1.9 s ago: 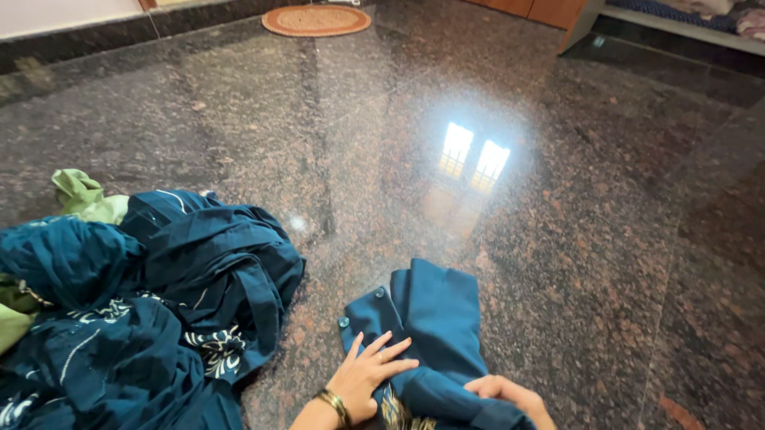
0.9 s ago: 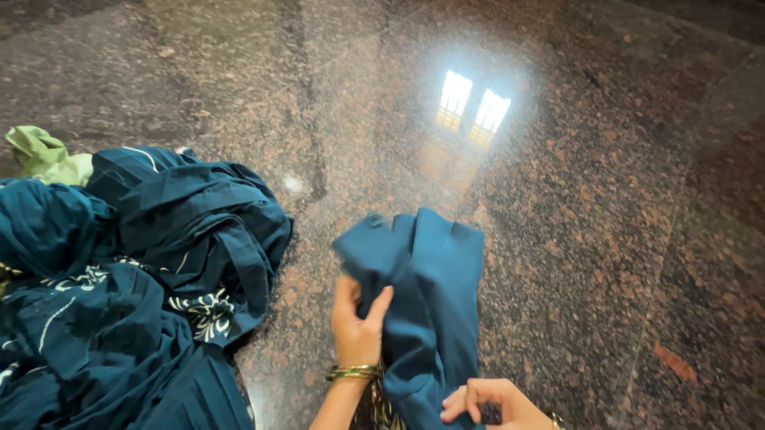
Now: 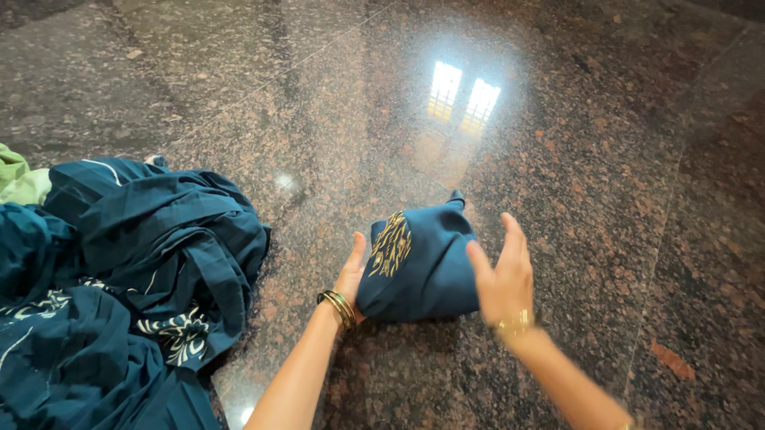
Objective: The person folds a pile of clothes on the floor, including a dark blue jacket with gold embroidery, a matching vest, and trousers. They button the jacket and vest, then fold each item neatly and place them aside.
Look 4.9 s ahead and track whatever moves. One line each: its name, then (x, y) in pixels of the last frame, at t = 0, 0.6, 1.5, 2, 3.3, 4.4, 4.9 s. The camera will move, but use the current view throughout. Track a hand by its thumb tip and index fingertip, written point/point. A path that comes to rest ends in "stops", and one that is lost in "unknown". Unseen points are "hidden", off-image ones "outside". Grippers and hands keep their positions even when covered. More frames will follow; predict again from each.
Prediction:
dark blue jacket with gold embroidery: (418, 265) (430, 260) outside outside hidden hidden hidden
teal dress with white print and tassels: (137, 293) (137, 293) (137, 293) (137, 293) (137, 293) outside outside
left hand: (358, 235)/(403, 249) (335, 252)/(357, 265) (684, 419)/(664, 412) outside outside outside outside
right hand: (472, 242)/(509, 213) (462, 291)/(455, 246) outside outside outside/(169, 415) (124, 399)/(118, 359) (241, 380)/(239, 329)

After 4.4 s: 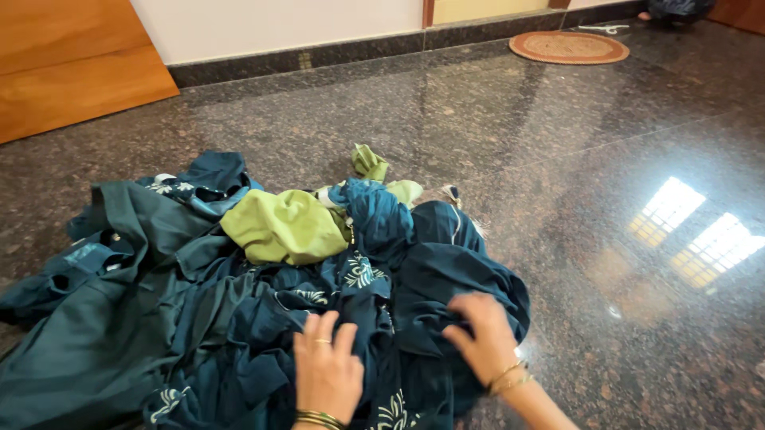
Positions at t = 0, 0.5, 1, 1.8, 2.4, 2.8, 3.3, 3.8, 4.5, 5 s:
small blue buttoned vest: (225, 202) (225, 202) (225, 202) (225, 202) (225, 202) (225, 202) (225, 202) (225, 202) (247, 206) (240, 214)
blue trousers: (62, 277) (62, 277) (62, 277) (62, 277) (62, 277) (62, 277) (62, 277) (113, 258) (140, 311) (149, 316)
teal dress with white print and tassels: (382, 328) (388, 329) (369, 331) (391, 306) stops
dark grey-green garment: (114, 322) (114, 322) (114, 322) (107, 349) (137, 348) (153, 327) (153, 327) (88, 333) (157, 257) (157, 257)
left hand: (353, 358)/(352, 325) (345, 397)/(333, 352) (263, 348)/(247, 342) (257, 351)/(260, 350) (242, 343)/(248, 343) (243, 329)/(237, 321) (146, 290)/(134, 276) (110, 281)/(105, 264) (197, 303)/(190, 302) (227, 322)/(194, 306)
right hand: (448, 337)/(455, 309) (467, 375)/(478, 335) (370, 351)/(356, 293) (353, 319)/(343, 305) (308, 308)/(296, 315) (321, 327)/(325, 320) (246, 363)/(230, 334) (244, 365)/(229, 335) (259, 193)/(267, 176) (266, 190)/(264, 183)

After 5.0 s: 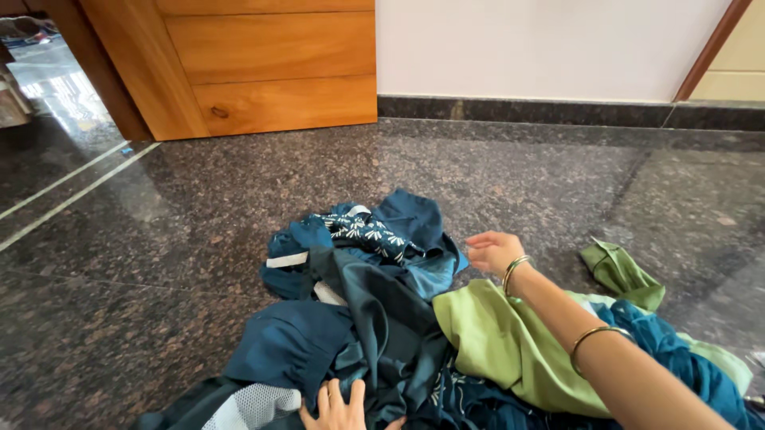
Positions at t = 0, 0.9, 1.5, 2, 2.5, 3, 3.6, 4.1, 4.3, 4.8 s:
small blue buttoned vest: (433, 272) outside hidden hidden outside outside hidden hidden hidden hidden
blue trousers: (293, 346) (283, 335) (524, 382) (465, 376) stops
left hand: (388, 413)/(357, 374) (388, 398)/(358, 362) outside unknown
right hand: (472, 252)/(467, 241) outside unknown

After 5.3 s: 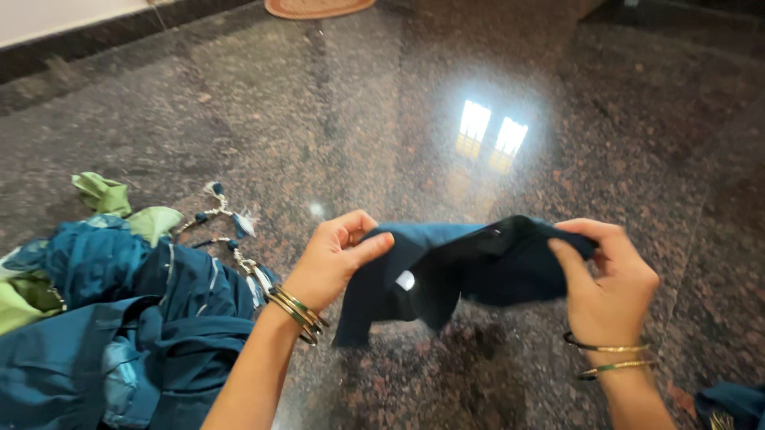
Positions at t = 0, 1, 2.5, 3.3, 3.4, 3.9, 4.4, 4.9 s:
small blue buttoned vest: (454, 269) (390, 323) (380, 321) (394, 305) (395, 310) (419, 364) (437, 365) (436, 357)
left hand: (383, 241)/(380, 245) (297, 289)/(280, 305) (330, 401)/(326, 364) (347, 341)/(346, 338) (306, 325)/(293, 331) (359, 408)/(326, 392) (426, 357)/(422, 346) (431, 353)/(424, 351)
right hand: (554, 242)/(565, 226) (488, 283)/(485, 262) (400, 407)/(408, 368) (419, 356)/(431, 334) (456, 326)/(477, 307) (490, 357)/(505, 338) (450, 359)/(458, 350) (440, 353)/(441, 340)

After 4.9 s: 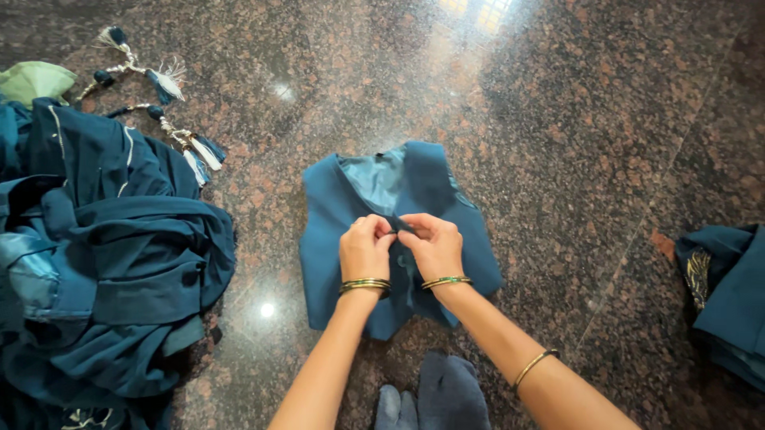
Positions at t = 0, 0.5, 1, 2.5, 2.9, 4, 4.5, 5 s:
small blue buttoned vest: (398, 239) (399, 239) (400, 238) (397, 236) (398, 237) (399, 234) (390, 206) (390, 203)
left hand: (393, 236)/(385, 234) (392, 241)/(387, 237) (389, 239)/(386, 231) (389, 241)/(384, 238) (388, 239)/(369, 240) (409, 263)/(403, 255) (391, 231)/(384, 227) (388, 225)/(381, 221)
right hand: (404, 234)/(404, 221) (402, 238)/(409, 232) (401, 238)/(404, 234) (400, 231)/(400, 231) (402, 228)/(406, 225) (428, 259)/(427, 246) (403, 226)/(410, 219) (400, 227)/(403, 219)

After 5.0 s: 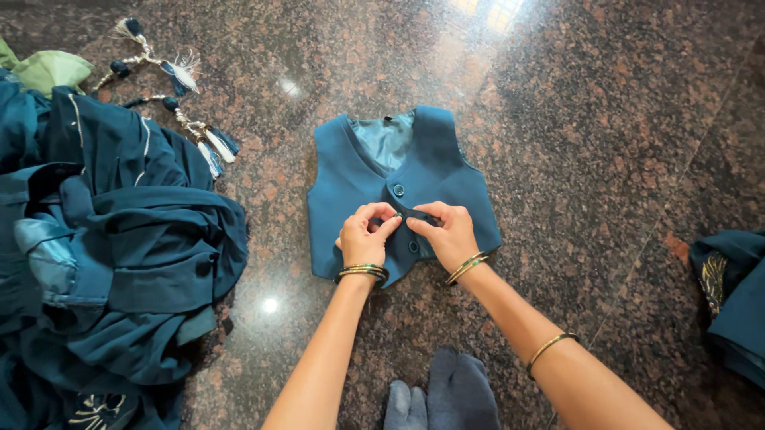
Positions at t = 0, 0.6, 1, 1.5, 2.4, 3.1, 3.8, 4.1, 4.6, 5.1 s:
left hand: (398, 219)/(391, 214) (403, 224)/(396, 220) (394, 222)/(391, 216) (396, 224)/(394, 218) (398, 219)/(389, 217) (391, 220)/(382, 217) (385, 248)/(383, 223) (399, 269)/(393, 259) (413, 272)/(407, 262) (429, 273)/(415, 267)
right hand: (410, 222)/(414, 214) (412, 221)/(416, 215) (416, 217)/(411, 229) (412, 219)/(411, 215) (405, 231)/(410, 224) (408, 222)/(410, 216) (400, 277)/(413, 242) (421, 247)/(422, 235) (432, 255)/(429, 245) (426, 259)/(432, 250)

